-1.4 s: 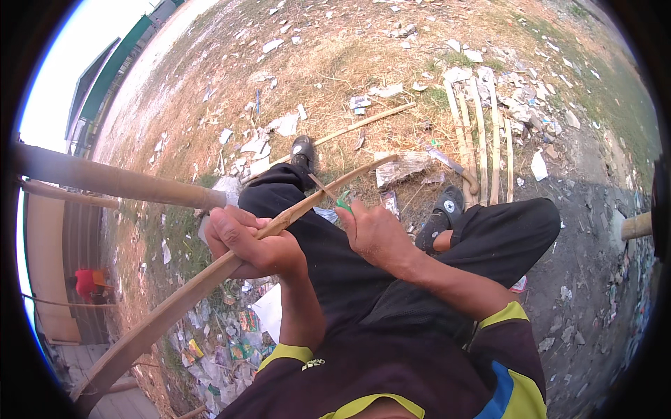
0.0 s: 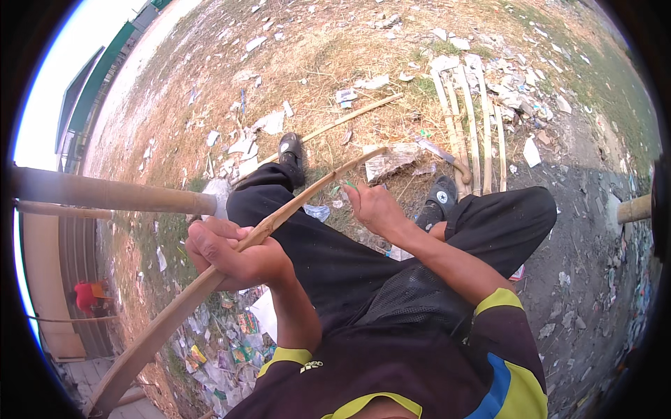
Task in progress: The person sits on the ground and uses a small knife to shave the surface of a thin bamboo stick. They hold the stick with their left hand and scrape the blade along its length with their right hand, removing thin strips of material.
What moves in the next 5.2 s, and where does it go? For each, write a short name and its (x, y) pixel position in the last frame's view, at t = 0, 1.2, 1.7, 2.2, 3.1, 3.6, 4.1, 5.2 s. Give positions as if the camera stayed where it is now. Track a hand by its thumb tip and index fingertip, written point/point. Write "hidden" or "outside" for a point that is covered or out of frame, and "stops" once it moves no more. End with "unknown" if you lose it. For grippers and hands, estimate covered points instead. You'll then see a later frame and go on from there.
long thin bamboo stick: (276, 220) (279, 223) (290, 220) (279, 213) (287, 214) (310, 225) (319, 209) (305, 221)
small green-handled knife: (344, 184) (318, 207) (328, 202) (331, 193) (351, 173) (428, 167) (405, 167) (342, 201)
left hand: (196, 223)/(211, 216) (198, 227)/(235, 238) (206, 233)/(242, 247) (187, 217)/(224, 228) (195, 221)/(230, 234) (230, 229)/(268, 241) (216, 204)/(256, 226) (222, 231)/(260, 255)
right hand: (352, 185)/(366, 193) (321, 218)/(337, 225) (331, 213)/(346, 224) (332, 209)/(350, 218) (353, 177)/(365, 189) (427, 164)/(436, 171) (404, 161)/(412, 167) (344, 213)/(358, 221)

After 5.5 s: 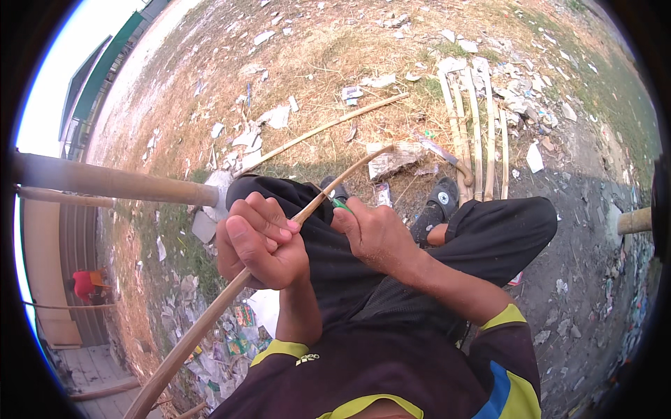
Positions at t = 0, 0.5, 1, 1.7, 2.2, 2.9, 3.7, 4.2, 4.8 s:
long thin bamboo stick: (303, 216) (301, 217) (299, 216) (299, 213) (296, 212) (298, 216) (300, 217) (296, 214) (282, 218)
small green-handled knife: (335, 202) (351, 186) (373, 171) (338, 191) (339, 198) (336, 213) (360, 189) (324, 213) (321, 205)
left hand: (226, 220)/(259, 246) (228, 219)/(261, 247) (225, 215)/(253, 243) (223, 220)/(255, 247) (220, 212)/(254, 234) (226, 216)/(257, 237) (227, 214)/(257, 239) (221, 212)/(255, 232) (210, 209)/(240, 228)
right hand: (343, 208)/(358, 216) (353, 196)/(368, 202) (367, 178)/(380, 185) (344, 200)/(354, 210) (338, 210)/(350, 212) (340, 223)/(342, 223) (355, 201)/(364, 203) (329, 232)/(338, 224) (325, 224)/(336, 217)

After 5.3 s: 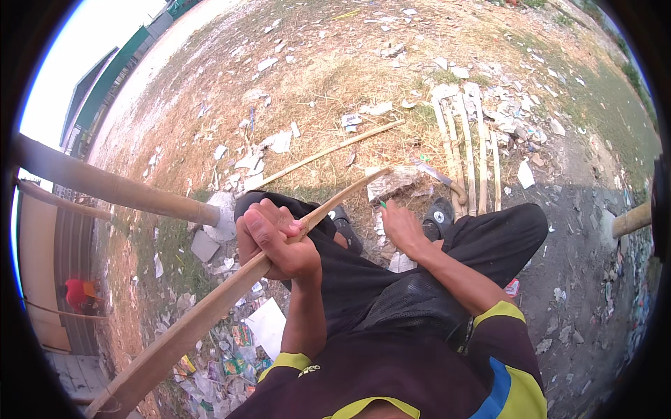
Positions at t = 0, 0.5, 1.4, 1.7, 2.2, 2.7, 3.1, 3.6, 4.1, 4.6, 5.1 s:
long thin bamboo stick: (308, 222) (316, 215) (319, 209) (318, 211) (310, 216) (307, 223) (318, 210) (333, 186) (325, 195) (314, 216) (332, 218)
small green-handled knife: (382, 203) (340, 215) (356, 203) (359, 203) (328, 227) (348, 209) (360, 197) (361, 191) (396, 192) (349, 210) (352, 219)
left hand: (244, 209)/(274, 230) (252, 201)/(278, 224) (249, 202)/(278, 222) (255, 200)/(279, 227) (248, 203)/(277, 222) (252, 210)/(287, 229) (259, 206)/(296, 225) (278, 190)/(310, 215) (266, 193)/(298, 220) (279, 236)/(292, 235) (277, 222)/(296, 246)
right hand: (377, 207)/(386, 208) (342, 229)/(351, 226) (351, 217)/(360, 217) (355, 213)/(364, 213) (330, 239)/(339, 234) (351, 220)/(360, 216) (359, 205)/(367, 201) (371, 194)/(378, 192) (394, 194)/(403, 194) (358, 219)/(362, 214) (361, 223)/(370, 221)

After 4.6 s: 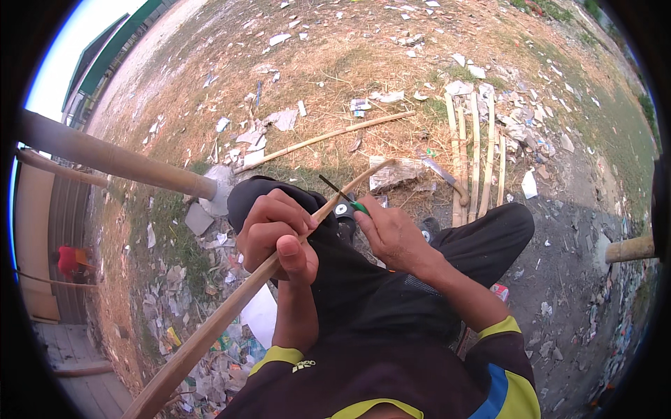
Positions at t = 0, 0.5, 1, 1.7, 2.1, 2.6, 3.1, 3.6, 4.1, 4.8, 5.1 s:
long thin bamboo stick: (320, 216) (338, 219) (327, 214) (324, 217) (316, 214) (322, 214) (328, 212) (333, 213) (316, 206) (320, 210) (326, 208)
small green-handled knife: (352, 203) (355, 213) (369, 196) (375, 187) (399, 183) (367, 198) (366, 197) (371, 187) (383, 180) (363, 199) (374, 196)
left hand: (280, 237)/(294, 233) (279, 220)/(297, 245) (260, 210)/(282, 234) (259, 218)/(279, 244) (251, 210)/(271, 236) (265, 223)/(282, 240) (266, 206)/(283, 238) (272, 214)/(289, 240) (248, 191)/(271, 220) (266, 210)/(278, 240) (270, 206)/(287, 233)
right hand: (361, 214)/(365, 208) (364, 219)/(374, 217) (370, 208)/(379, 207) (374, 196)/(382, 194) (399, 190)/(406, 191) (365, 213)/(375, 211) (367, 205)/(376, 205) (375, 197)/(382, 196) (393, 191)/(399, 190) (362, 213)/(372, 214) (369, 210)/(379, 211)

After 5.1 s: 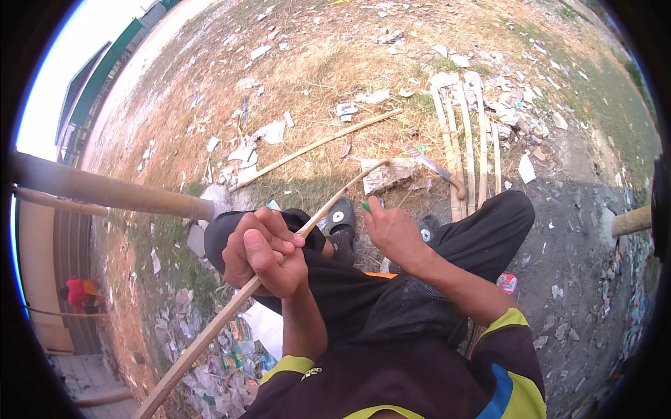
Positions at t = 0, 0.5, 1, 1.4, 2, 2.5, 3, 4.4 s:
long thin bamboo stick: (307, 228) (310, 229) (299, 225) (297, 231) (294, 234) (291, 231) (299, 227) (302, 229)
small green-handled knife: (364, 204) (349, 216) (364, 195) (342, 212) (334, 206) (355, 188) (357, 196) (367, 189)
left hand: (251, 234)/(272, 256) (253, 233)/(272, 259) (239, 224)/(265, 251) (238, 231)/(263, 248) (225, 233)/(253, 252) (225, 225)/(247, 248) (229, 220)/(256, 241) (223, 217)/(251, 242)
right hand: (360, 219)/(371, 218) (354, 217)/(362, 214) (359, 206)/(368, 205) (346, 215)/(355, 212) (342, 212)/(352, 207) (356, 201)/(365, 197) (362, 202)/(371, 199) (368, 197)/(377, 196)

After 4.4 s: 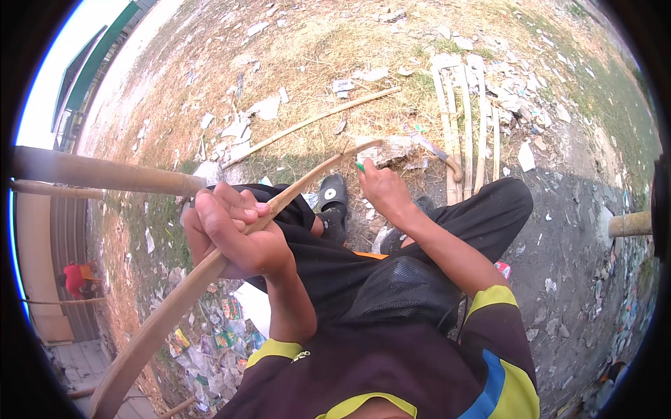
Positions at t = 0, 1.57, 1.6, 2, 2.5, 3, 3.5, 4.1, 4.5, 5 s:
long thin bamboo stick: (278, 204) (262, 201) (263, 203) (258, 202) (264, 203) (274, 204) (275, 209) (273, 211) (275, 212) (269, 198)
small green-handled knife: (358, 166) (322, 184) (323, 187) (335, 177) (335, 177) (394, 163) (323, 198) (330, 195) (353, 177) (341, 189)
left hand: (195, 193)/(225, 219) (186, 200)/(215, 222) (186, 200)/(215, 222) (182, 192)/(213, 214) (191, 199)/(220, 216) (193, 195)/(226, 222) (206, 214)/(236, 242) (204, 211)/(231, 239) (210, 213)/(235, 242) (183, 268)/(229, 242)
right hand: (359, 173)/(368, 173) (327, 196)/(339, 191) (327, 196)/(338, 192) (338, 187)/(348, 184) (340, 187)/(349, 182) (389, 168)/(395, 169) (329, 207)/(339, 201) (340, 199)/(350, 194) (347, 191)/(356, 188) (350, 197)/(359, 202)

